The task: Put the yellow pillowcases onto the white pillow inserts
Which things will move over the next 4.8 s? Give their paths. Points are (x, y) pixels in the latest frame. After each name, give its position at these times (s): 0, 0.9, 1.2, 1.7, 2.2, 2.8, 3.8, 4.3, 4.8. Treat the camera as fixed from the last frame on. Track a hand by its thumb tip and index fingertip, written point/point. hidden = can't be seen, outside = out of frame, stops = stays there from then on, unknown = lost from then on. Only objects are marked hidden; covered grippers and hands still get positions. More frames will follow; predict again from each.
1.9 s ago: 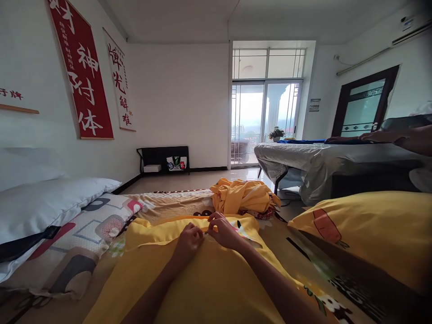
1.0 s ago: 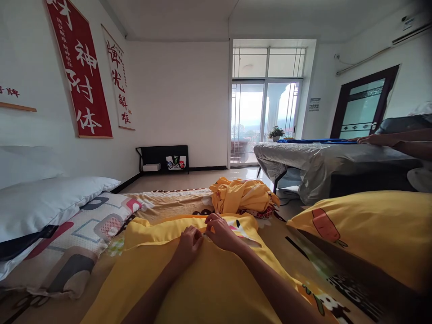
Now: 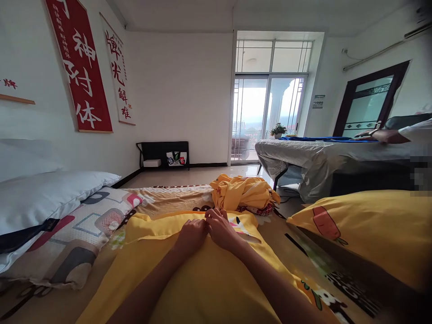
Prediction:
left hand: (207, 227)/(206, 233) (202, 228)/(199, 237) (202, 228)/(198, 237) (201, 228)/(199, 236) (201, 227)/(199, 235) (202, 226)/(200, 234) (201, 236)/(202, 239) (200, 237)/(200, 244) (200, 237)/(198, 243)
right hand: (208, 225)/(205, 230) (212, 232)/(209, 238) (212, 233)/(208, 238) (205, 229)/(204, 232) (209, 231)/(211, 238) (200, 230)/(199, 230) (206, 228)/(203, 228) (205, 230)/(203, 228) (201, 232)/(200, 232)

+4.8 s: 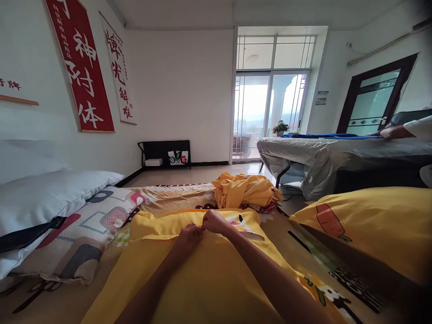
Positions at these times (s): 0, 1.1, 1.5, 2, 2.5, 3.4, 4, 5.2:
left hand: (203, 234)/(201, 240) (196, 225)/(197, 230) (201, 228)/(203, 228) (199, 232)/(200, 234) (204, 232)/(208, 234) (235, 227)/(235, 231) (232, 232)/(233, 235) (256, 231)/(257, 234)
right hand: (204, 229)/(203, 229) (208, 226)/(204, 227) (209, 226)/(206, 228) (224, 228)/(222, 229) (240, 230)/(240, 233) (243, 229)/(240, 230) (256, 233)/(254, 235) (264, 234)/(261, 234)

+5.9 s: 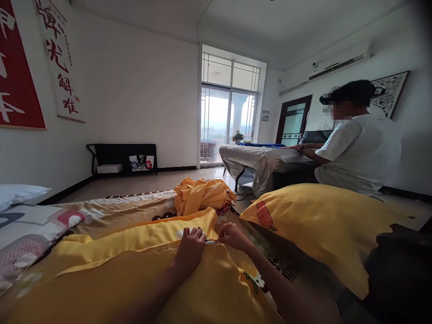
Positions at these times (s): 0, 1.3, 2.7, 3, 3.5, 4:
left hand: (200, 240)/(204, 243) (200, 240)/(204, 238) (157, 240)/(160, 240) (99, 270)/(109, 260) (151, 260)/(156, 240) unknown
right hand: (220, 240)/(218, 242) (224, 238)/(224, 241) (219, 245)/(215, 244) (214, 247)/(213, 251) (166, 268)/(166, 243) (202, 253)/(204, 241)

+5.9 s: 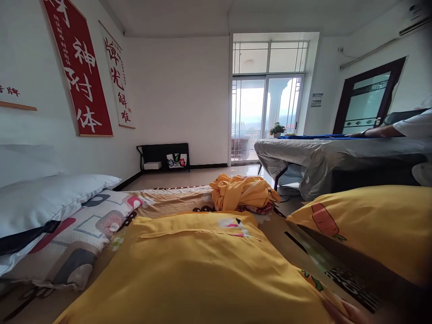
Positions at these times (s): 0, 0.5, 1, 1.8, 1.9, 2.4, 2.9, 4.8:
pillow in yellow pillowcase: hidden hidden (199, 273) (202, 264) (202, 264) (201, 262) (200, 264) (195, 271)

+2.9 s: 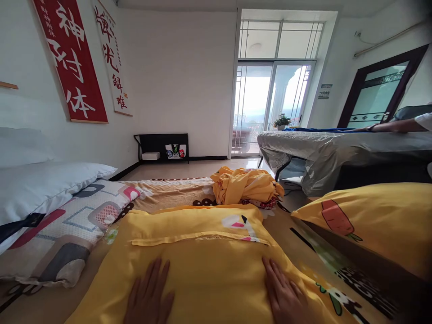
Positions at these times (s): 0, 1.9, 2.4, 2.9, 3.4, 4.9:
pillow in yellow pillowcase: (204, 268) (198, 279) stops
left hand: (163, 292)/(166, 266) (120, 297)/(124, 271) (162, 270)/(162, 247) unknown

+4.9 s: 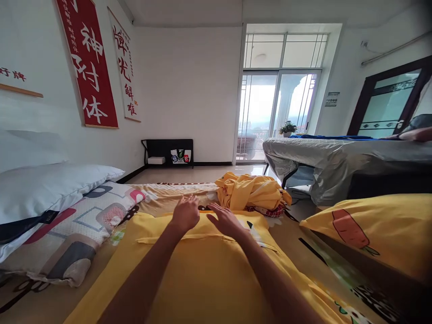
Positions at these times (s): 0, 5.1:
pillow in yellow pillowcase: (206, 269) (195, 249)
right hand: (209, 221)/(207, 213) (188, 218)/(188, 213)

